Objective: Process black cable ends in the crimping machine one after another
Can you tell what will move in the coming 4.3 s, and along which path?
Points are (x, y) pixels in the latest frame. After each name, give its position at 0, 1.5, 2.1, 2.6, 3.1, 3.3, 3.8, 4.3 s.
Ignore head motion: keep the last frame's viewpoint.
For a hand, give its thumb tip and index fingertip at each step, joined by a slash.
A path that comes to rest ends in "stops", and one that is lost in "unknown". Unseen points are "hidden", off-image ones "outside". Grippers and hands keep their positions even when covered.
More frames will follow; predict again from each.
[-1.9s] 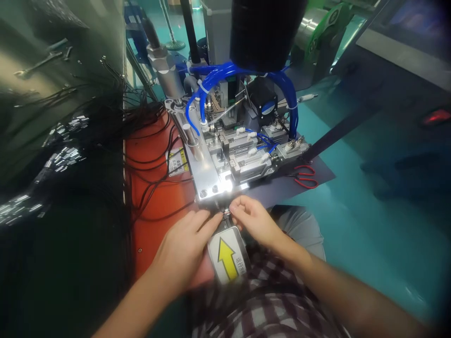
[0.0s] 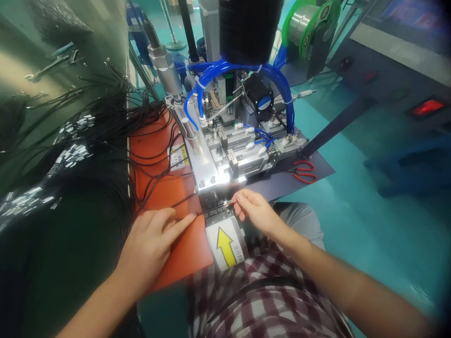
black cable: (180, 220) (180, 216) (182, 213) (183, 213) (176, 223) (185, 221) (154, 225) (154, 225)
left hand: (168, 228)/(191, 216) (171, 246)/(191, 218) (168, 241)/(191, 215) (168, 243)/(192, 216) (170, 241)/(188, 218) (166, 240)/(179, 220) (161, 221)/(177, 200) (161, 223)/(179, 201)
right hand: (234, 193)/(233, 204) (231, 202)/(238, 207) (230, 200)/(232, 205) (230, 198)/(232, 205) (253, 211)/(261, 225) (256, 224)/(264, 236) (253, 246)/(262, 254) (253, 268)/(264, 273)

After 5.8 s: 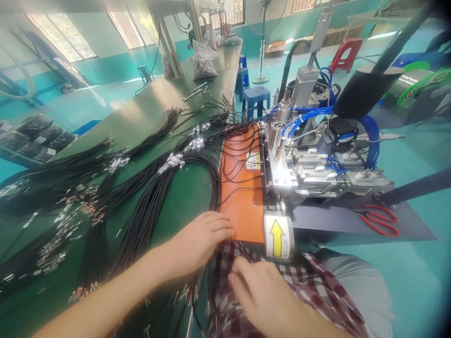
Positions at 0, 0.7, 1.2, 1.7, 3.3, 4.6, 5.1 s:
black cable: hidden (208, 226) (207, 235) (240, 207) (223, 196) (231, 184) (234, 182)
left hand: (219, 237)/(237, 242) (210, 233)/(206, 225) (212, 225)/(203, 226) (213, 227)/(213, 211) (275, 217)/(275, 224) (276, 208)/(278, 213) (279, 209)/(281, 211)
right hand: (235, 273)/(236, 288) (206, 259)/(209, 255) (195, 263)/(206, 259) (265, 260)/(256, 240) (282, 209)/(281, 222) (281, 207)/(282, 212) (286, 208)/(287, 216)

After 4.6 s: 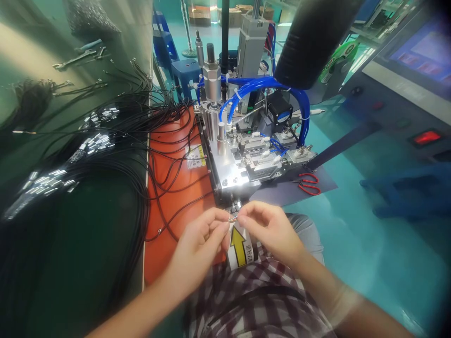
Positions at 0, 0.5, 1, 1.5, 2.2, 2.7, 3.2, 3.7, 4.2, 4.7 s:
left hand: (231, 223)/(235, 227) (235, 226)/(238, 224) (232, 233)/(242, 222) (233, 233)/(243, 221) (233, 226)/(239, 214) (238, 230)/(237, 232) (229, 222)/(223, 239) (235, 224)/(231, 237) (234, 225)/(229, 239) (229, 225)/(229, 222)
right hand: (237, 218)/(239, 223) (242, 223)/(245, 231) (241, 237)/(244, 250) (244, 229)/(242, 238) (235, 227)/(238, 234) (232, 235)/(245, 251) (225, 235)/(232, 246) (236, 221)/(238, 228) (232, 228)/(238, 227) (234, 227)/(239, 233)

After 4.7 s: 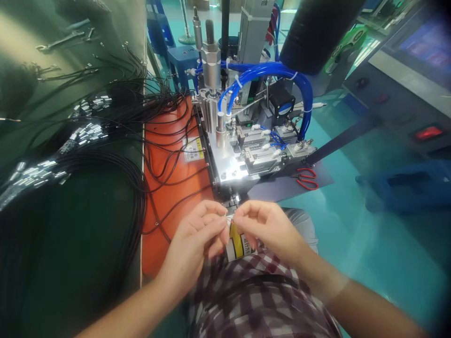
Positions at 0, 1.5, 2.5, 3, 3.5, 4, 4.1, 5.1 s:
left hand: (227, 218)/(227, 215) (236, 223)/(231, 230) (228, 216)/(225, 225) (230, 218)/(227, 227) (231, 218)/(228, 226) (232, 219)/(228, 226) (232, 219)/(228, 225) (236, 230)/(231, 233)
right hand: (232, 220)/(237, 227) (240, 218)/(238, 225) (234, 221)/(234, 228) (231, 221)/(235, 225) (229, 227)/(235, 228) (230, 224)/(235, 227) (228, 224)/(235, 226) (239, 227)/(241, 231)

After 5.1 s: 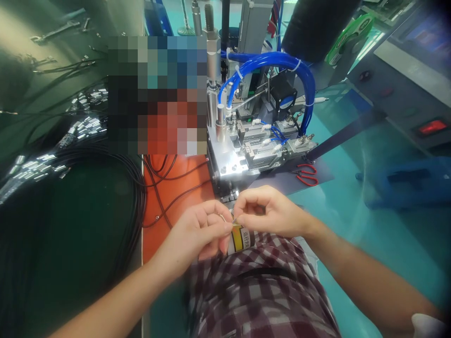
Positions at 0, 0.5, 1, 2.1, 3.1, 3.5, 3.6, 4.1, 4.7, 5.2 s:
left hand: (236, 223)/(231, 226) (232, 213)/(227, 222) (222, 205)/(219, 217) (226, 208)/(222, 216) (226, 209)/(222, 214) (228, 211)/(223, 221) (230, 213)/(224, 222) (227, 209)/(222, 219) (231, 214)/(228, 218) (229, 208)/(225, 221)
right hand: (238, 220)/(240, 224) (234, 212)/(237, 217) (229, 207)/(228, 211) (231, 211)/(230, 216) (231, 210)/(232, 217) (232, 208)/(231, 212) (230, 207)/(230, 211) (228, 207)/(231, 214) (231, 207)/(237, 219) (237, 201)/(241, 214)

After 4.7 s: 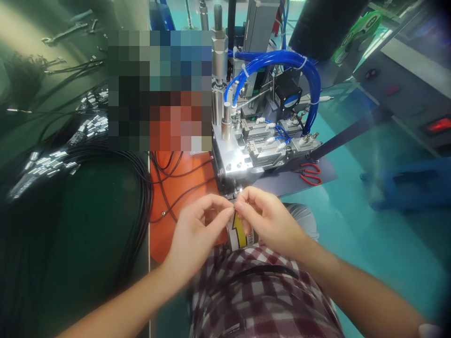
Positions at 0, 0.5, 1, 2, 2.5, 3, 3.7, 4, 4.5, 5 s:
black cable: (165, 197) (166, 190) (165, 190) (164, 197) (164, 197) (164, 198) (165, 199) (172, 185) stops
left hand: (236, 210)/(233, 213) (234, 204)/(230, 217) (232, 204)/(227, 217) (234, 208)/(232, 219) (236, 208)/(233, 218) (232, 206)/(229, 219) (238, 208)/(234, 219) (238, 203)/(236, 202) (223, 199)/(237, 191) (222, 199)/(237, 190)
right hand: (236, 203)/(242, 215) (242, 198)/(246, 210) (236, 209)/(237, 216) (236, 212)/(238, 215) (237, 212)/(240, 216) (239, 205)/(240, 215) (238, 206)/(247, 220) (252, 190)/(260, 202) (246, 185)/(252, 194) (245, 186)/(250, 194)

